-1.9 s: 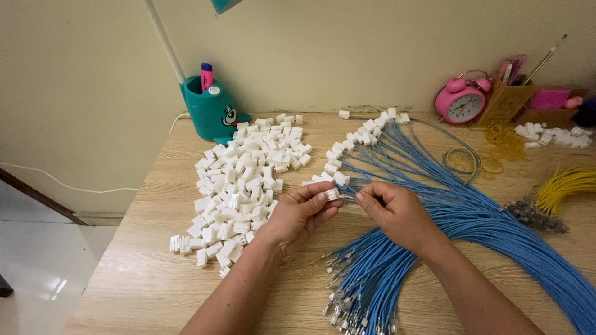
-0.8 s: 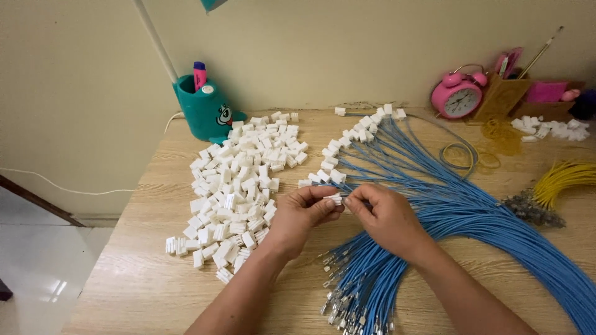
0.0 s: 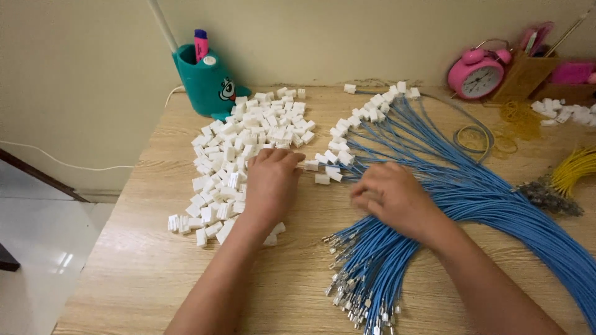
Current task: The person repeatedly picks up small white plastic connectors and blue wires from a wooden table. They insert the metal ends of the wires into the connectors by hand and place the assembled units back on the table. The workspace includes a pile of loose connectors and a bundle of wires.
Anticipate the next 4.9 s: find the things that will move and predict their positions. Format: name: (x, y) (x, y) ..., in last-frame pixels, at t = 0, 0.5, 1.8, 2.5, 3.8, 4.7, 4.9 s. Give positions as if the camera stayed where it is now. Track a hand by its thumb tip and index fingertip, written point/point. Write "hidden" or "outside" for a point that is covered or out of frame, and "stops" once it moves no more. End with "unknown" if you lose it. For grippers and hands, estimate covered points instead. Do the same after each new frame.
white plastic connector: hidden hidden hidden (320, 150) (336, 165) (342, 173) (342, 176)
left hand: (298, 170)/(302, 158) (287, 177)/(291, 179) (288, 171)/(285, 166) (323, 156)/(322, 142) (331, 167)/(332, 155) (345, 181)/(339, 168) (345, 183)/(339, 171)
right hand: (357, 199)/(354, 196) (342, 229)/(349, 232) (362, 180)/(358, 173) (363, 177)/(360, 186) stops

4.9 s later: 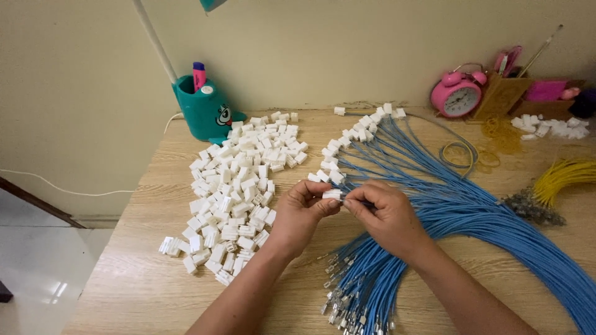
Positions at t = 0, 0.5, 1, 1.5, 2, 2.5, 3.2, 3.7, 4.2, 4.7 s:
white plastic connector: hidden hidden hidden (309, 205) (323, 189) (326, 191) (320, 186) (326, 191) stops
left hand: (335, 202)/(329, 190) (334, 198)/(329, 176) (309, 237)/(301, 220) (314, 215)/(316, 203) (320, 189)/(325, 180) (321, 194)/(327, 178) (322, 195)/(326, 174) (329, 202)/(332, 182) stops
right hand: (349, 197)/(346, 202) (349, 194)/(347, 193) (334, 245)/(335, 243) (340, 240)/(342, 241) (352, 196)/(348, 198) (357, 192)/(353, 201) (359, 191)/(354, 199) (356, 196)/(352, 204) (358, 192)/(355, 206) (357, 191)/(359, 209)

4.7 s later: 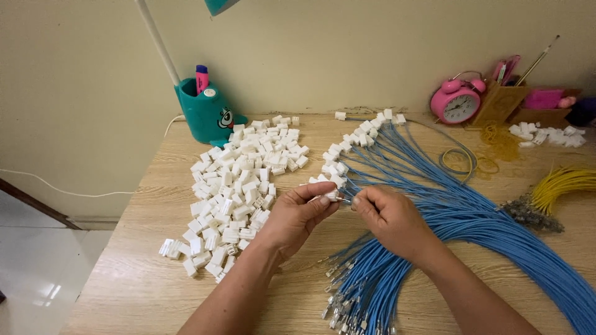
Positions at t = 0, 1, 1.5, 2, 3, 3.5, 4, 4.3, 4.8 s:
white plastic connector: (331, 195) (335, 201) (337, 204) (356, 167) hidden hidden hidden hidden hidden
blue wire with metal terminal: (350, 201) (347, 203) (347, 206) (371, 179) hidden hidden hidden hidden hidden
white plastic connector: hidden hidden hidden hidden hidden (322, 205) (314, 190) (321, 194) (327, 197)
left hand: (329, 202)/(332, 186) (336, 204)/(338, 189) (331, 202)/(335, 194) (281, 189)/(285, 178) (293, 213)/(295, 205) (320, 207)/(326, 195) (306, 187)/(308, 182) (315, 193)/(322, 183) (322, 195)/(328, 183)
right hand: (359, 194)/(360, 212) (354, 203)/(353, 217) (350, 203)/(348, 216) (361, 196)/(367, 182) (338, 249)/(349, 248) (346, 247)/(348, 245) (352, 209)/(345, 212) (348, 199)/(348, 210) (351, 199)/(350, 214)

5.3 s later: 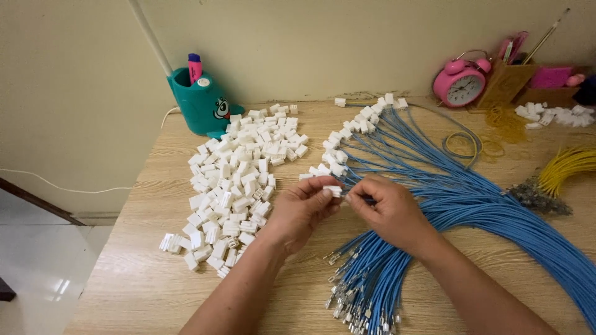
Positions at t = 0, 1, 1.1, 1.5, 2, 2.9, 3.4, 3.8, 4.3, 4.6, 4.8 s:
white plastic connector: (332, 191) (337, 184) (340, 167) (323, 224) (323, 224) (323, 224) (331, 198) (356, 156) (353, 162) stops
blue wire with metal terminal: (346, 195) (349, 187) (354, 177) (343, 221) (343, 221) (343, 221) (349, 198) (393, 184) (362, 175) stops
white plastic connector: hidden hidden hidden hidden hidden (330, 186) (328, 196) (331, 178) (334, 158) (326, 183) (326, 184)
left hand: (330, 190)/(332, 178) (332, 191)/(333, 175) (307, 180)/(310, 159) (276, 185)/(269, 178) (276, 186)/(274, 185) (326, 185)/(330, 176) (333, 196)/(341, 186) (346, 159)/(350, 149) (336, 161)/(336, 152) (320, 181)/(323, 176) (318, 181)/(324, 176)
right hand: (354, 191)/(353, 203) (353, 186)/(348, 188) (354, 186)/(350, 179) (346, 236)/(347, 236) (341, 248)/(347, 247) (355, 188)/(351, 194) (351, 201)/(343, 202) (340, 218)/(335, 218) (342, 200)/(340, 196) (349, 185)/(345, 184) (352, 190)/(350, 191)

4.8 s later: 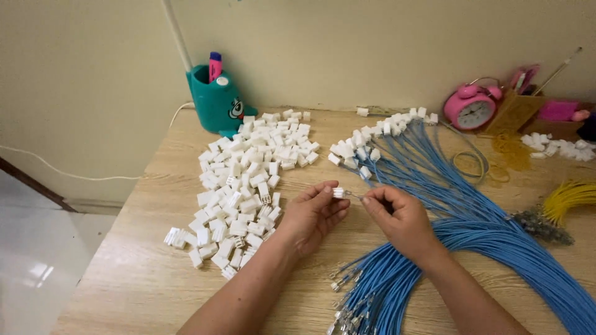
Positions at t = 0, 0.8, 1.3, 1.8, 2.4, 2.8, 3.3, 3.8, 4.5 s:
white plastic connector: (337, 193) (340, 193) (340, 192) (339, 192) (339, 191) (341, 193) (342, 195) (347, 197) (352, 198)
blue wire with metal terminal: (359, 196) (371, 199) (377, 196) (380, 195) (380, 195) (382, 197) stops
left hand: (331, 189)/(336, 184) (330, 190)/(337, 182) (335, 190)/(338, 182) (338, 193)/(337, 183) (337, 194)/(337, 182) (340, 196)/(339, 184) (341, 196)/(341, 185) (347, 199)/(345, 188) (351, 201)/(351, 187)
right hand: (364, 201)/(363, 201) (371, 199)/(366, 213) (372, 201)/(370, 211) (370, 201)/(367, 208) (371, 202)/(367, 208) (371, 202)/(369, 211) (369, 203)/(368, 210) (366, 204)/(363, 209) (366, 201)/(361, 207)

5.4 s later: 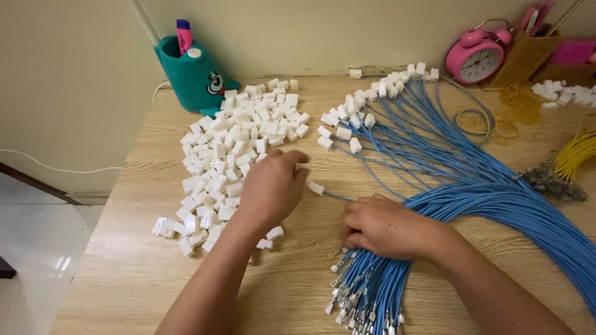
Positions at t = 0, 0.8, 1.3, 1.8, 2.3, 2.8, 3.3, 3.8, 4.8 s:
white plastic connector: hidden (332, 193) (325, 171) (325, 170) (326, 169) (335, 168) (333, 166) (335, 169) (343, 178)
left hand: (303, 172)/(306, 164) (329, 190)/(339, 184) (320, 170)/(327, 160) (324, 172)/(324, 159) (339, 181)/(334, 162) (343, 181)/(340, 156) (335, 176)/(335, 155) (338, 180)/(336, 162) (344, 182)/(347, 169)
right hand: (342, 244)/(356, 241) (340, 243)/(351, 238) (358, 178)/(352, 186) (361, 179)/(356, 188) (362, 177)/(357, 185) (365, 172)/(363, 187) (359, 178)/(358, 182) (364, 175)/(364, 188) (360, 179)/(360, 192)

